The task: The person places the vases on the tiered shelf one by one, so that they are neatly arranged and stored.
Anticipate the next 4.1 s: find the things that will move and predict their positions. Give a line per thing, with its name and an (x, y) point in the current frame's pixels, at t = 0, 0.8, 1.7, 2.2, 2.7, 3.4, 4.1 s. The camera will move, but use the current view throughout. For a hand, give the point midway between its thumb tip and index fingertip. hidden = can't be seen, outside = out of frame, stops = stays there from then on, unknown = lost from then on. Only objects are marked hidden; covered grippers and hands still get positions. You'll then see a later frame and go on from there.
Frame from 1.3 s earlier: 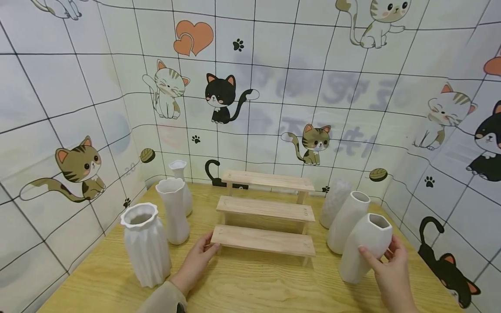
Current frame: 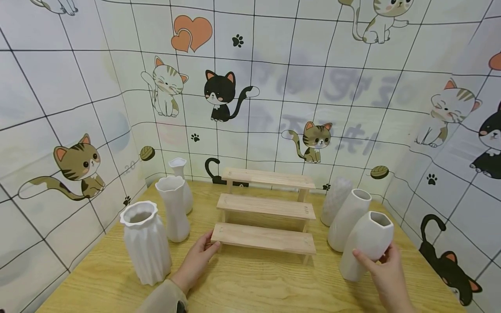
white faceted vase with hexagonal mouth: (366, 244) (356, 234) (297, 213) (291, 209) (289, 208) (286, 209) (285, 209)
right hand: (366, 241) (355, 230) (300, 210) (293, 205) (292, 205) (288, 204) (287, 206)

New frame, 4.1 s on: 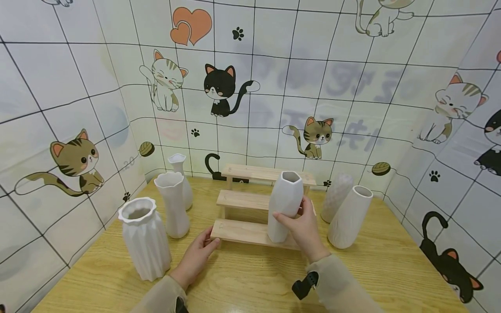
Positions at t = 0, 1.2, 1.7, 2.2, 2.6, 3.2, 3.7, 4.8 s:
left hand: (220, 232) (220, 231) (220, 231) (220, 231) (220, 232) (220, 235) (216, 239) (133, 226)
right hand: (287, 203) (309, 218) (315, 235) (313, 241) stops

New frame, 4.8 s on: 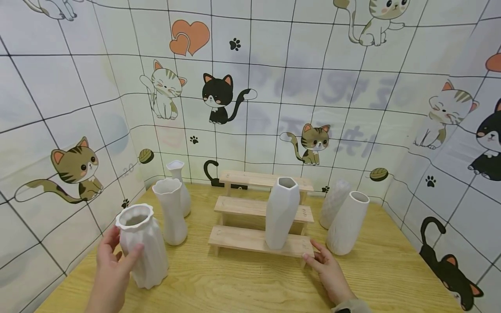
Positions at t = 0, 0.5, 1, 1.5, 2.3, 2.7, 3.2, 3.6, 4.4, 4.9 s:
wide white ribbed vase: (142, 246) (142, 246) (142, 246) (146, 245) (185, 227) (208, 218) (229, 210) (238, 207) (247, 209) (248, 210)
left hand: (130, 231) (150, 238) (151, 239) (156, 239) (195, 221) (217, 212) (235, 205) (244, 202) (252, 203) (254, 204)

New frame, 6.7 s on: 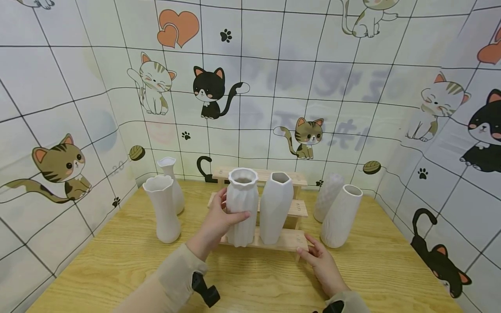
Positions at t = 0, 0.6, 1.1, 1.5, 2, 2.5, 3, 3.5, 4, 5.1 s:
white waisted vase with wavy rim: (164, 209) (164, 209) (164, 209) (164, 209) (164, 209) (164, 208) (164, 208) (163, 208) (166, 206) (199, 176)
left hand: (241, 199) (224, 201) (204, 211) (181, 217) (161, 212) (165, 207) (169, 206) (169, 206) (172, 203) (206, 175)

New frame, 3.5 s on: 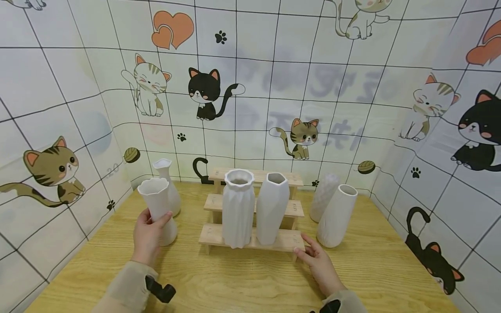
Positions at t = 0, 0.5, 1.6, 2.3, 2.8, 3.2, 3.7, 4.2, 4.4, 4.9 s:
white waisted vase with wavy rim: (159, 210) (161, 208) (195, 178) (212, 170) (221, 167) (228, 162) (231, 161) stops
left hand: (164, 209) (167, 205) (202, 177) (219, 169) (227, 168) (233, 169) stops

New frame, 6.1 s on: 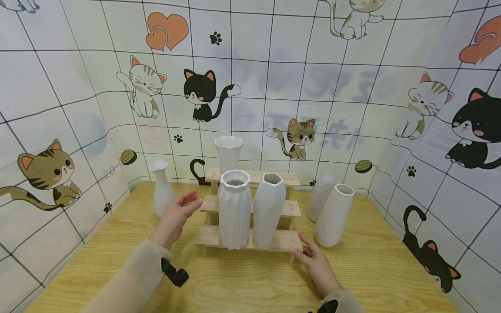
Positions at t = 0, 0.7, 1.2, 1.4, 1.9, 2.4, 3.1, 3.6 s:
left hand: (202, 196) (197, 225) (204, 231) (205, 233) stops
right hand: (298, 241) (298, 241) (298, 241) (298, 241) (302, 241) (322, 233) (339, 218) (339, 213)

